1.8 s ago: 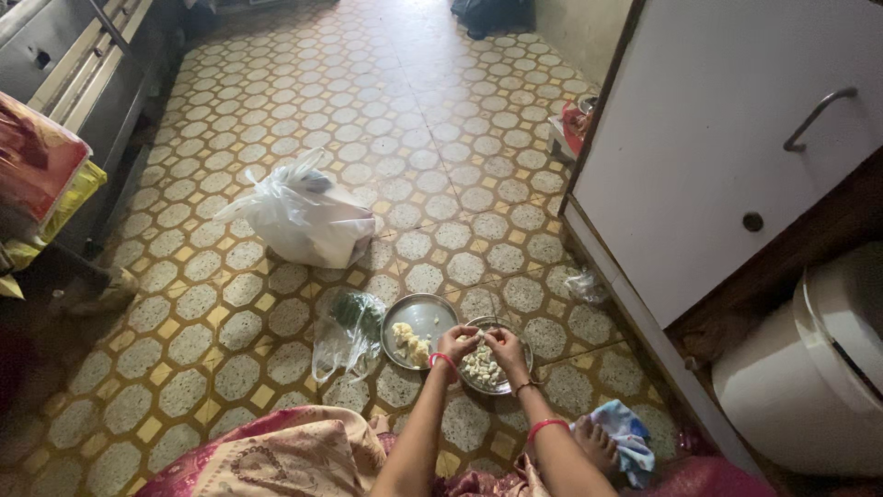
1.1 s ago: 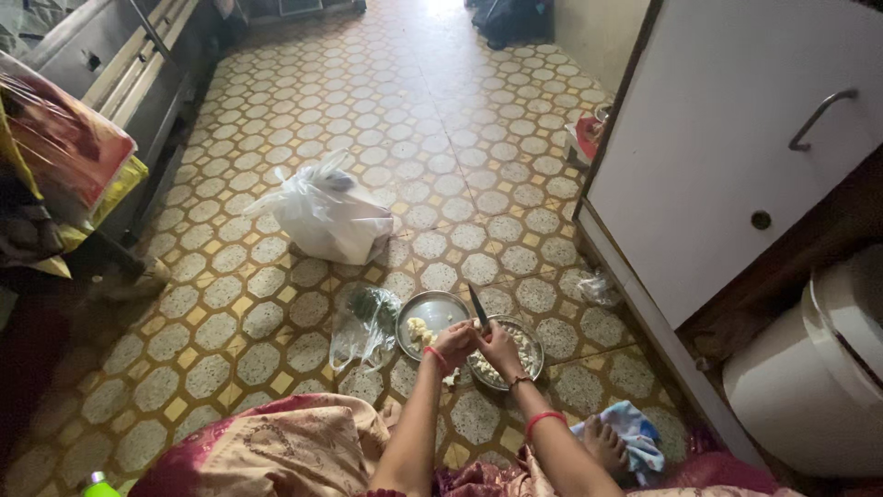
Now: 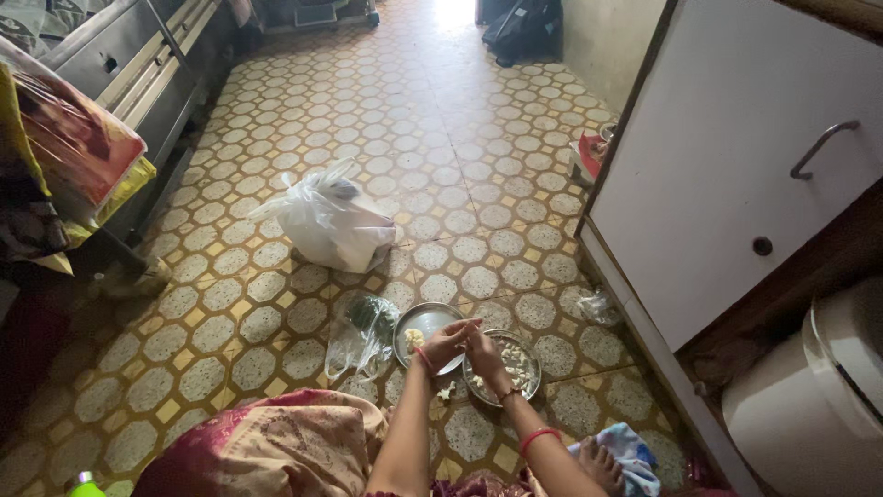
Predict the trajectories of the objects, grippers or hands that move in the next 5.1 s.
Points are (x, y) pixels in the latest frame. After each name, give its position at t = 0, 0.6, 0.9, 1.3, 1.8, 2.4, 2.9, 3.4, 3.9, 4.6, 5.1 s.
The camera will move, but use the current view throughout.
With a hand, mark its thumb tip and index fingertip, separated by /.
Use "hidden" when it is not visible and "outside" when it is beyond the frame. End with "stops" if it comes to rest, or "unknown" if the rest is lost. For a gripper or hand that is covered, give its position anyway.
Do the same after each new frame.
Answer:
small kitchen knife: (472, 326) (466, 310) (470, 307) (487, 323) (494, 339) (496, 302) (483, 322) (485, 331) (477, 326) (495, 325) (496, 323)
small cauliflower piece: (469, 329) (463, 324) (467, 323) (468, 313) (480, 313) (478, 310) (475, 329) (480, 335) (477, 329) (483, 330) (489, 333)
left hand: (467, 329)/(480, 322) (464, 317)/(473, 320) (469, 320)/(477, 319) (468, 312)/(470, 307) (479, 314)/(478, 304) (481, 305)/(477, 293) (487, 334)/(485, 322) (496, 333)/(492, 334) (475, 330)/(488, 323) (480, 323)/(487, 319) (493, 323)/(499, 325)
right hand: (460, 338)/(465, 319) (474, 316)/(470, 339) (478, 316)/(481, 340) (489, 309)/(486, 334) (487, 313)/(486, 320) (485, 318)/(497, 327) (476, 339)/(499, 340) (490, 340)/(499, 344) (483, 329)/(479, 350) (492, 324)/(494, 350) (489, 331)/(498, 340)

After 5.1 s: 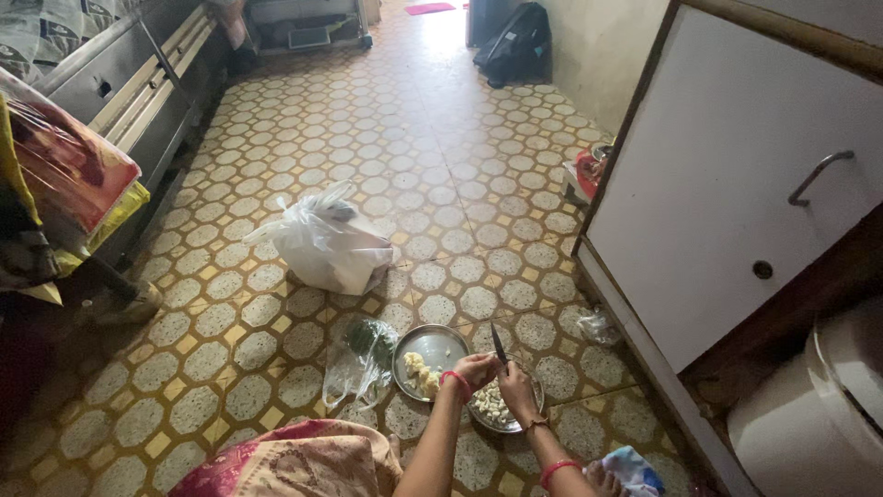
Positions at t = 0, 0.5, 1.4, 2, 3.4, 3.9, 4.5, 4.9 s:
small kitchen knife: (499, 349) (500, 350) hidden hidden (485, 333) (489, 348) (494, 341) (498, 338)
small cauliflower piece: (493, 360) hidden hidden hidden (475, 348) (477, 352) (485, 361) (492, 360)
left hand: (496, 350)/(503, 351) (498, 352)/(502, 354) (501, 367)/(502, 369) (499, 362)/(501, 361) (475, 343)/(479, 333) (476, 341)/(484, 339) (479, 342)/(496, 356) (489, 348)/(493, 362)
right hand: (493, 358)/(502, 367) (499, 355)/(501, 368) (499, 360)/(494, 395) (499, 368)/(506, 378) (480, 361)/(482, 352) (494, 359)/(488, 355) (489, 369)/(495, 359) (495, 364)/(497, 357)

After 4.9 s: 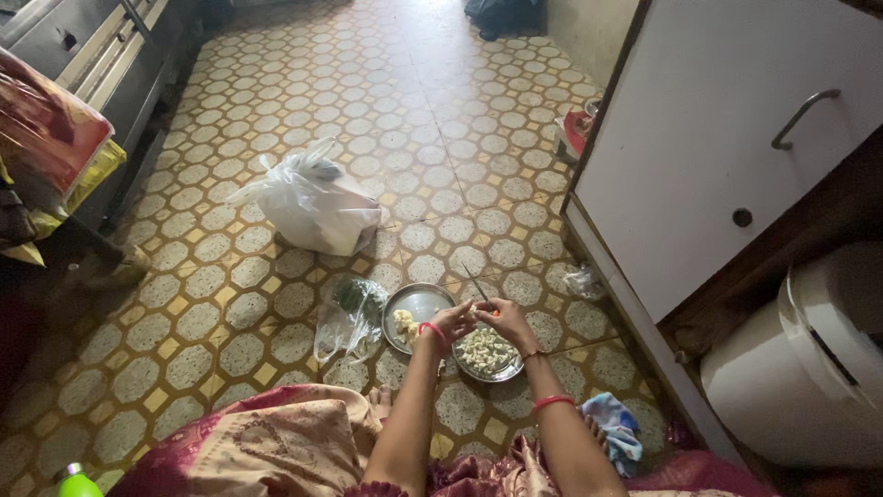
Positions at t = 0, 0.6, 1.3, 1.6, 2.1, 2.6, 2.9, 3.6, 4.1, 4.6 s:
left hand: (470, 298)/(475, 311) (469, 303)/(471, 288) (471, 298)/(481, 291) (475, 300)/(489, 290) (474, 293)/(489, 286) (475, 298)/(489, 291) (475, 301)/(485, 297) (484, 309)/(489, 305) stops
right hand: (476, 313)/(478, 307) (486, 308)/(494, 317) (475, 305)/(485, 302) (478, 300)/(483, 308) (478, 297)/(476, 298) (487, 295)/(487, 324) (494, 294)/(489, 325) (478, 310)/(488, 325) stops

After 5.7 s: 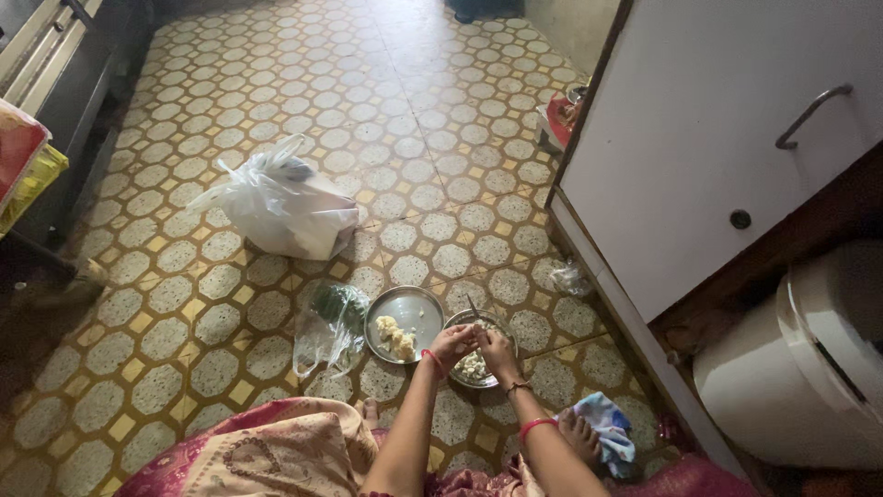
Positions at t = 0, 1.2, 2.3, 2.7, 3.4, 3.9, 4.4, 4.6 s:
small kitchen knife: (476, 313) (477, 323) (481, 331) (477, 332) (476, 327) (476, 324) stops
right hand: (476, 324)/(481, 338) (478, 329)/(474, 335) (484, 322)/(482, 351) (481, 323)/(483, 355) (491, 331)/(484, 358) (471, 335)/(480, 346) (471, 333)/(476, 336) (474, 328)/(473, 335)

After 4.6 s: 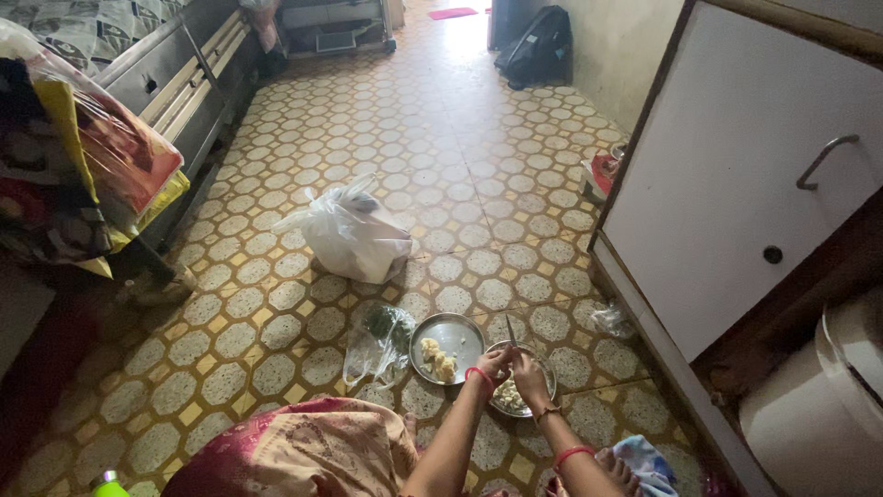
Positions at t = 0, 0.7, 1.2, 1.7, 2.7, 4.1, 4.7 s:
small kitchen knife: (512, 335) (514, 350) (530, 343) (502, 343) (513, 343) (510, 354) (509, 357)
right hand: (513, 344)/(511, 352) (517, 341)/(510, 359) (535, 338)/(527, 365) (494, 360)/(506, 359) (510, 348)/(517, 361) (509, 348)/(508, 368) (506, 349)/(506, 361)

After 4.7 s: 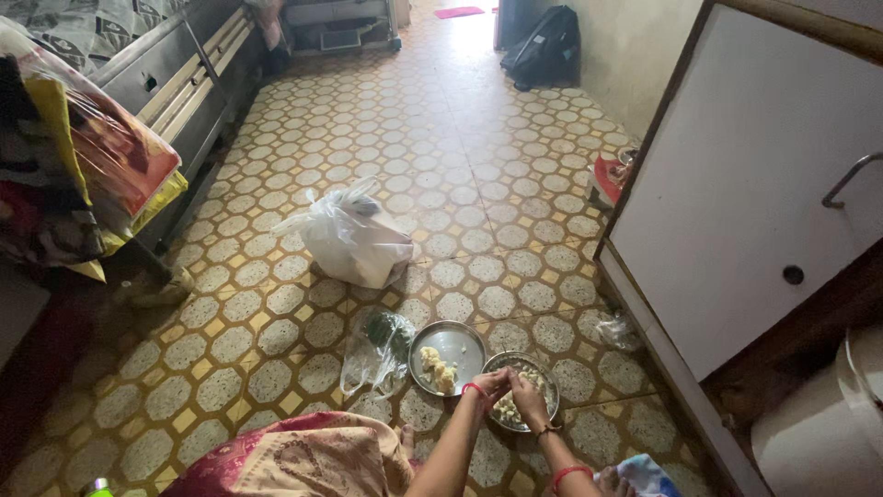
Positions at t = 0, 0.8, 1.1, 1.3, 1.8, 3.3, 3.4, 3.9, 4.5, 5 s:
small kitchen knife: (510, 371) (509, 357) (512, 355) (511, 355) (511, 369) (513, 359) (522, 362) (525, 361) (521, 364) (493, 336)
large cauliflower floret: (444, 374) (444, 374) (444, 374) (444, 374) (444, 374) hidden hidden (441, 375) (444, 365) (481, 346)
left hand: (510, 364)/(514, 363) (513, 363)/(514, 364) (513, 361)/(519, 361) (513, 361)/(515, 362) (513, 359)/(514, 360) (493, 339)/(493, 347) (476, 343)/(477, 346) (464, 405)/(457, 404) (458, 365)/(439, 357) (473, 344)/(481, 332)
right hand: (508, 364)/(508, 375) (508, 364)/(512, 378) (511, 359)/(509, 376) (511, 358)/(509, 377) (512, 356)/(506, 385) (525, 366)/(534, 381) (521, 370)/(538, 380) (525, 373)/(541, 383) (517, 373)/(533, 382) (482, 352)/(498, 358)

